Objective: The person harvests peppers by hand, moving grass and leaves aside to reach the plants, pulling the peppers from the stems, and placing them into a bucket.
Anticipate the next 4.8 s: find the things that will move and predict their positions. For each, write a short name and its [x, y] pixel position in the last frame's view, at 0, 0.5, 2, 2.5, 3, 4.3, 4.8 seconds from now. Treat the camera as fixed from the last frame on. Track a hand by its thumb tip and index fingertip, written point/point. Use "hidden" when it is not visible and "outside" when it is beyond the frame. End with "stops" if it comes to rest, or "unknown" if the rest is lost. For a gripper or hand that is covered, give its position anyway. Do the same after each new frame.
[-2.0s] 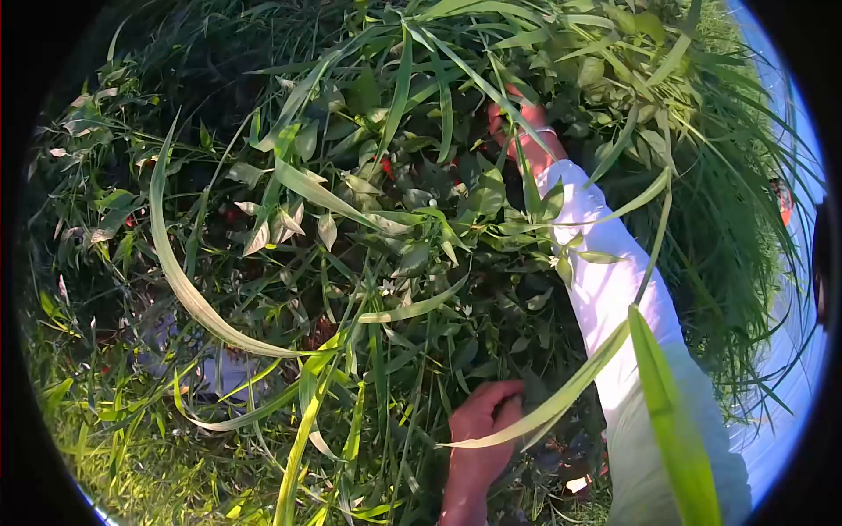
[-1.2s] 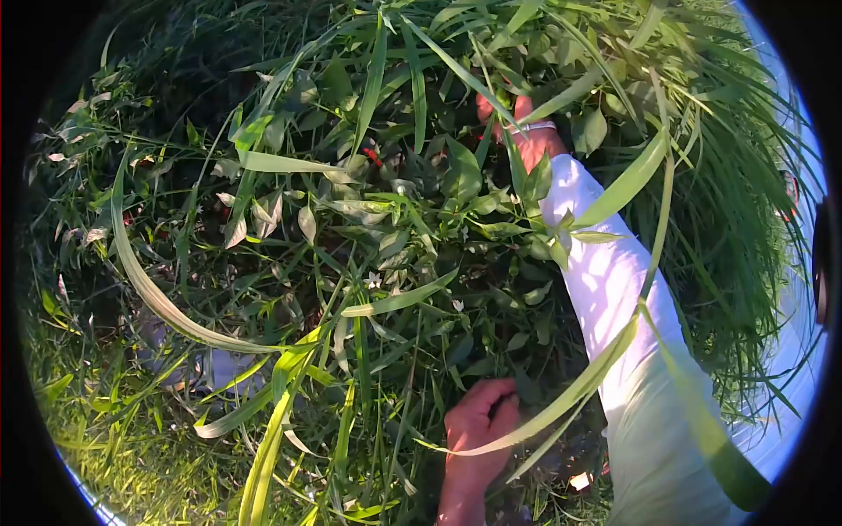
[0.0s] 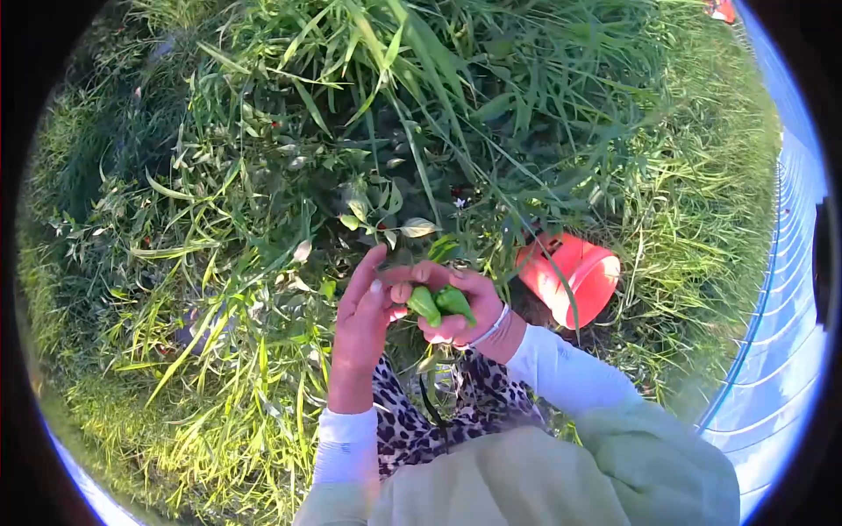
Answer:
handful of green peppers: [441, 304] [601, 398] hidden hidden hidden hidden hidden
leafy pepper plant: hidden [402, 189] [402, 189] [402, 189] [402, 189] [402, 189] [351, 166]
left hand: [380, 283]/[383, 253] [386, 351]/[383, 326] [598, 428]/[580, 404] [609, 348]/[601, 332] [534, 238]/[524, 220] [479, 156]/[473, 120] [453, 205]/[461, 162]
right hand: [458, 273]/[419, 274] [618, 381]/[605, 374] [598, 399]/[593, 394] [600, 366]/[593, 360] [547, 314]/[545, 302] [490, 360]/[490, 355] [483, 287]/[481, 279]

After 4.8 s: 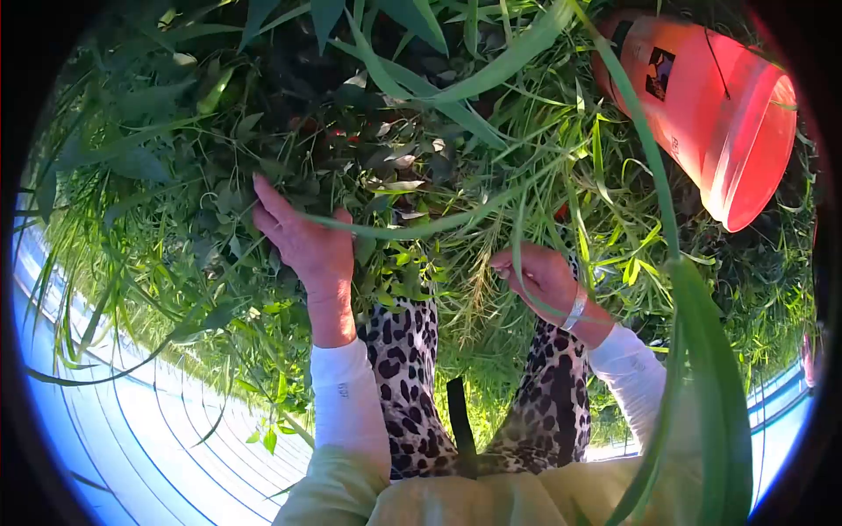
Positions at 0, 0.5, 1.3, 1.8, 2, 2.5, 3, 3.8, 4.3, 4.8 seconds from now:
leafy pepper plant: [289, 184] [233, 186] [239, 193] [186, 203] [208, 208] [256, 185] [302, 186] [239, 184] [220, 191] [212, 185]
left hand: [338, 211]/[257, 179] [269, 182]/[235, 168] [297, 184]/[310, 130] [251, 167]/[287, 148] [285, 177]/[301, 141] [309, 195]/[313, 164] [377, 211]/[373, 170] [240, 222]/[247, 209] [240, 217]/[247, 202] [190, 262]/[198, 257]
right hand: [508, 274]/[498, 262] [435, 233]/[414, 200] [282, 310]/[294, 305] [261, 333]/[257, 314] [311, 197]/[312, 163] [326, 212]/[335, 169] [368, 244]/[383, 184] [358, 67]/[363, 60] [287, 187]/[280, 156] [260, 171]/[262, 141]

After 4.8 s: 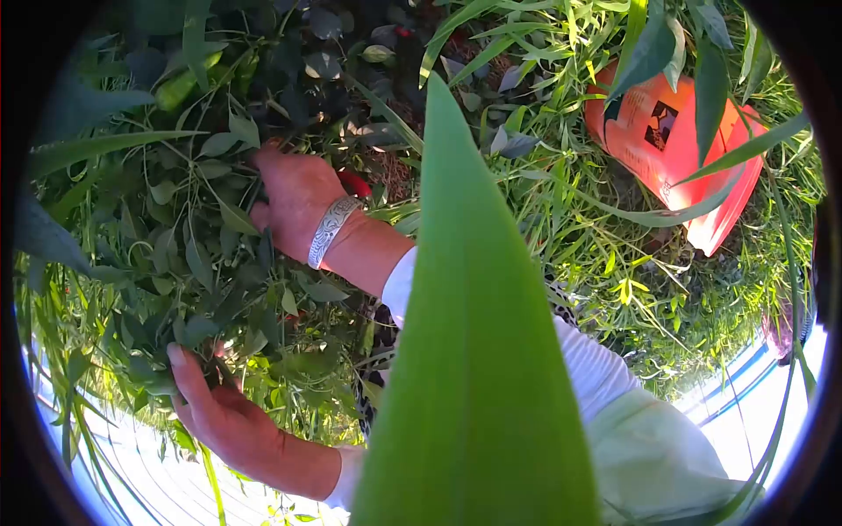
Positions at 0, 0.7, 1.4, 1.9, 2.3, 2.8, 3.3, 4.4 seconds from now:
handful of green peppers: hidden [424, 197] [406, 281] [392, 345] [411, 383] [407, 431] [523, 205] hidden
leafy pepper plant: [210, 237] [250, 195] [251, 212] [277, 209] [294, 216] [303, 227] [289, 225] [341, 221]
left hand: [172, 355]/[174, 339] [267, 200]/[225, 192] [277, 196]/[223, 198] [355, 233]/[245, 188] [364, 260]/[278, 207] [358, 270]/[282, 194] [348, 255]/[271, 195] [417, 262]/[401, 198]
right hand: [259, 212]/[262, 169] [403, 209]/[400, 152] [471, 200]/[457, 189] [371, 360]/[380, 331] [380, 401]/[358, 374] [418, 408]/[386, 375] [477, 217]/[466, 201] [483, 284]/[472, 290]

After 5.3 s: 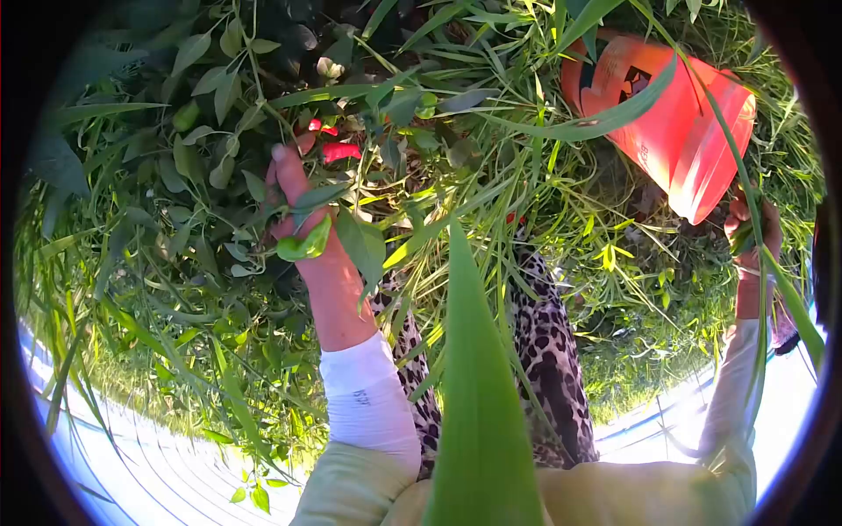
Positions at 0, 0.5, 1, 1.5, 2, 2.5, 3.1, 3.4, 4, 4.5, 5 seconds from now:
handful of green peppers: [305, 243] [305, 243] hidden hidden hidden hidden [543, 150] hidden hidden hidden hidden
leafy pepper plant: [257, 151] [235, 188] [230, 154] [222, 185] [202, 191] [223, 196] [191, 187] [194, 184] [200, 175] [224, 155] [257, 119]
left hand: [291, 133]/[308, 132] [309, 143]/[326, 143] [252, 160]/[280, 151] [214, 198]/[242, 177] [213, 198]/[240, 177] [216, 198]/[240, 175] [218, 185]/[245, 175] [219, 183]/[247, 177] [225, 180]/[258, 189] [237, 161]/[257, 170] [330, 134]/[335, 143]
right hand: [766, 201]/[745, 178] [389, 294]/[363, 233] [371, 394]/[371, 381] [426, 102]/[411, 98] [403, 316]/[394, 305] [452, 350]/[449, 347] [500, 156]/[492, 133] [269, 202]/[250, 171] [364, 243]/[347, 231] [352, 238]/[345, 198] [371, 166]/[362, 153]

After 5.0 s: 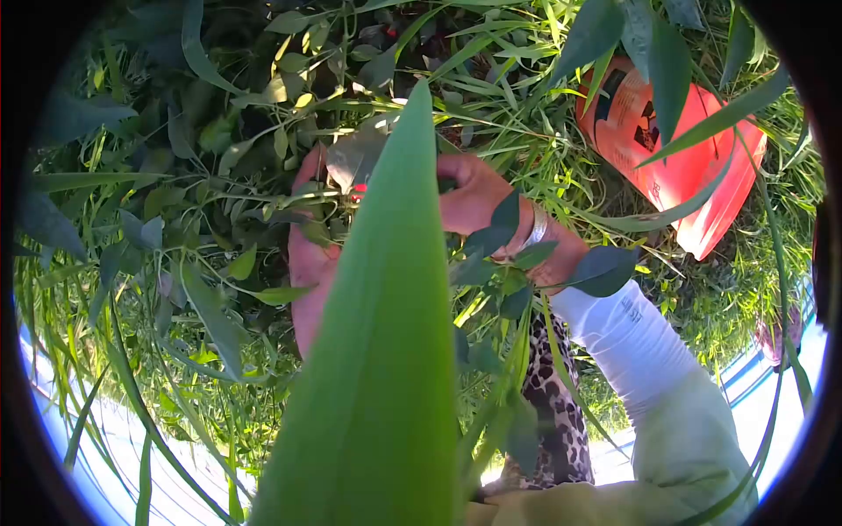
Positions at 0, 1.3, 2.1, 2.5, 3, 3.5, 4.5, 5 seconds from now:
leafy pepper plant: [276, 178] [192, 189] [252, 295] [252, 295] [252, 295] [252, 295] [299, 312] [316, 305]
left hand: [352, 181]/[356, 187] [267, 218]/[257, 208] [302, 353]/[277, 313] [196, 113]/[204, 102] [385, 56]/[346, 8] [413, 204]/[404, 156] [468, 324]/[469, 280] [283, 99]/[285, 70]
right hand: [397, 220]/[384, 200] [740, 230]/[740, 213] [280, 210]/[258, 167] [352, 150]/[325, 125] [381, 141]/[347, 143] [446, 267]/[444, 206] [297, 249]/[282, 214] [350, 254]/[329, 224]

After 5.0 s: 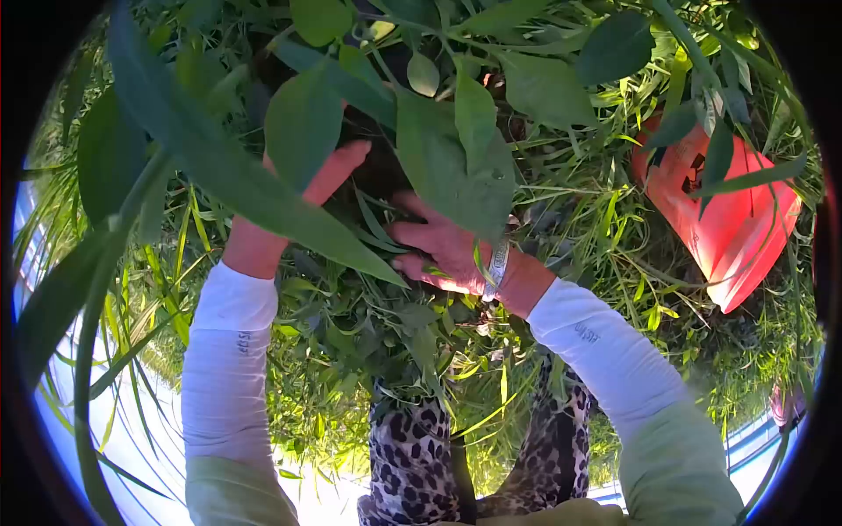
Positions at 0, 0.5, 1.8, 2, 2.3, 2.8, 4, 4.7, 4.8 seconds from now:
handful of green peppers: hidden hidden [548, 258] [548, 258] [548, 258] hidden hidden [393, 361] [390, 381]
leafy pepper plant: [382, 309] [352, 326] hidden hidden hidden hidden hidden hidden hidden
leafy pepper plant: [421, 92] hidden [457, 232] [469, 217] [469, 222] [466, 229] [436, 273] [432, 278] [441, 258]
left hand: [361, 121]/[364, 95] [287, 247]/[281, 224] [531, 312]/[540, 261] [536, 317]/[552, 268] [538, 314]/[554, 267] [545, 310]/[554, 262] [582, 293]/[568, 265] [569, 300]/[572, 274] [556, 295]/[566, 274]
right hand: [404, 265]/[390, 236] [448, 277]/[429, 240] [551, 149]/[534, 119] [612, 268]/[610, 241] [613, 234]/[601, 213] [595, 305]/[596, 286] [449, 256]/[440, 243] [449, 351]/[457, 335] [451, 365]/[460, 350]

